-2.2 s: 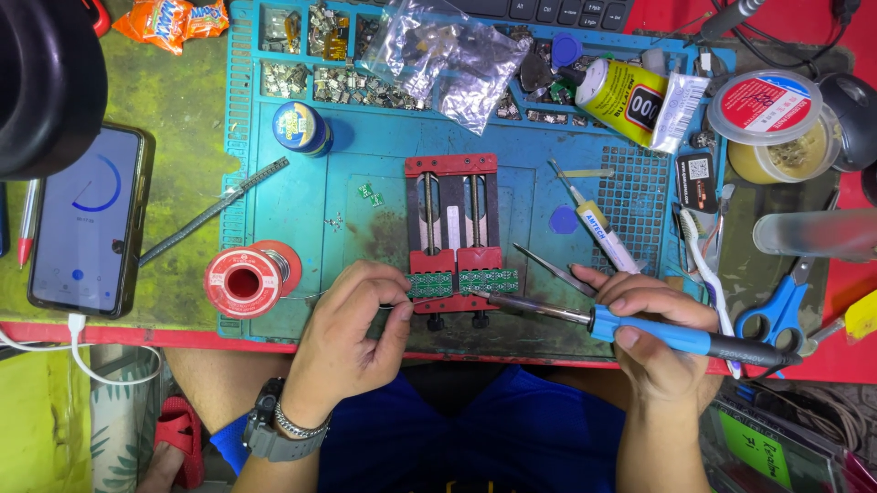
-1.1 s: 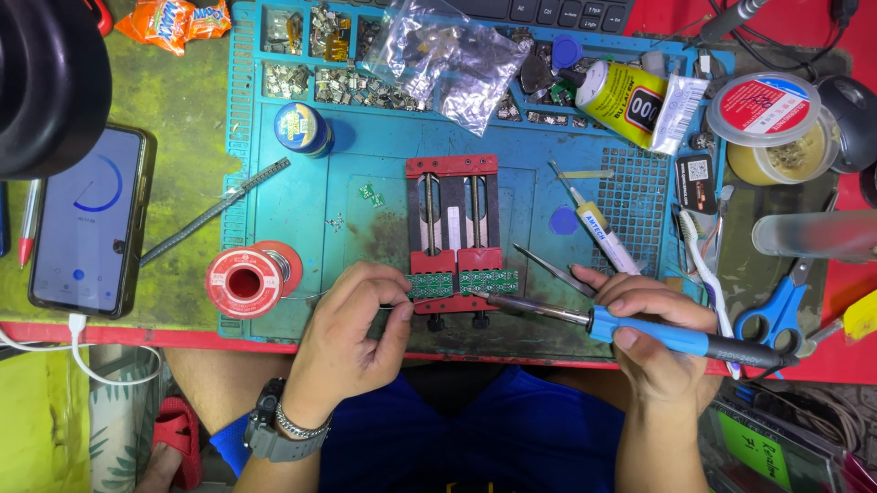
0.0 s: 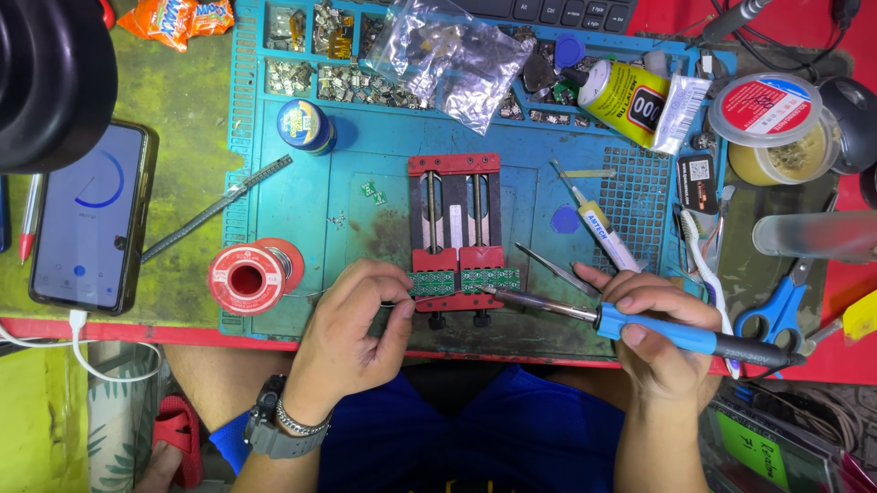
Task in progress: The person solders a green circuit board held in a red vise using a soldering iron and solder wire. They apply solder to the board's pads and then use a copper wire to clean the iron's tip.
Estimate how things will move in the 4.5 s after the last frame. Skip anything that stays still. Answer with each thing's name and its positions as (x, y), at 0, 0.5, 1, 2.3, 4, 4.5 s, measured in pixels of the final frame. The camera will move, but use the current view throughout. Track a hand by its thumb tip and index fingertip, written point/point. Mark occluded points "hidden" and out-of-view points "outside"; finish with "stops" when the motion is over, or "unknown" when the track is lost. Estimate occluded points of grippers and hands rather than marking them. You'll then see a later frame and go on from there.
blue-handled soldering iron: (648, 330) (646, 331) (652, 330) outside outside outside
red solder spool: (256, 274) (256, 274) (256, 274) (256, 274) (252, 351) (248, 368)
strand of silver solder wire: (386, 301) (387, 301) (386, 302) (399, 378) (337, 416) (336, 404)
left hand: (404, 302)/(402, 300) (405, 302)/(403, 301) (405, 303)/(403, 301) (375, 363)/(373, 361) (268, 364)/(232, 306) (275, 382)/(227, 325)
right hand: (629, 331)/(620, 307) (629, 334)/(618, 311) (632, 331)/(623, 309) outside outside outside

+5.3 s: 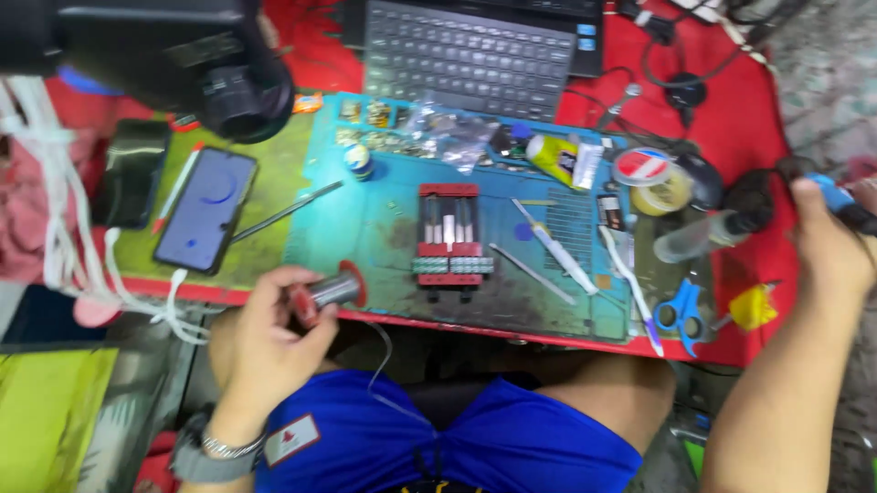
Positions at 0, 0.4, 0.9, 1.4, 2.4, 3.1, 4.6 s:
red solder spool: (329, 293) (375, 307) (360, 363) (345, 324) (318, 146) stops
strand of silver solder wire: (384, 367) (407, 375) (389, 364) (374, 354) hidden hidden hidden
copper wick wire: hidden hidden hidden hidden hidden (603, 284) (599, 331)
white and purple toothbrush: (633, 288) (633, 288) (633, 288) (633, 288) (632, 272) (666, 288) (666, 288)
left hand: (332, 309)/(314, 278) (368, 323)/(358, 293) (351, 384)/(364, 362) (341, 339)/(331, 303) (363, 236)/(342, 198) (500, 319)/(505, 304) (613, 314)/(602, 318)
right hand: (816, 188)/(833, 198) (419, 369)/(422, 340) (392, 385)/(390, 385) (383, 365)/(377, 376) (632, 305)/(629, 295) (614, 304)/(610, 307) (596, 331)/(586, 360)

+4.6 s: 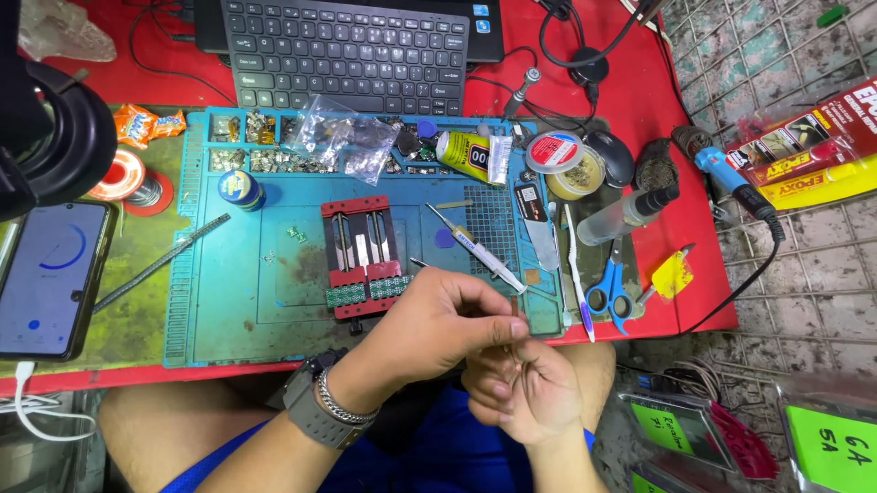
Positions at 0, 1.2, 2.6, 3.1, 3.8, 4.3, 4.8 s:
blue-handled soldering iron: (719, 171) (719, 171) (719, 171) (760, 198) (557, 352) (481, 341) (476, 339)
copper wick wire: (518, 342) hidden hidden hidden (358, 325) (371, 310) (374, 308)
left hand: (525, 328)/(516, 333) (571, 164)/(575, 164) (569, 181)/(572, 177) (339, 332)/(349, 336) (341, 340)/(348, 344) (361, 319)/(365, 331) (361, 320)/(363, 332)
right hand: (519, 337)/(513, 371) (590, 328)/(594, 314) (686, 256)/(711, 254) (771, 226)/(764, 215) (570, 382)/(583, 344) (500, 360)/(500, 353) (496, 357)/(498, 353)

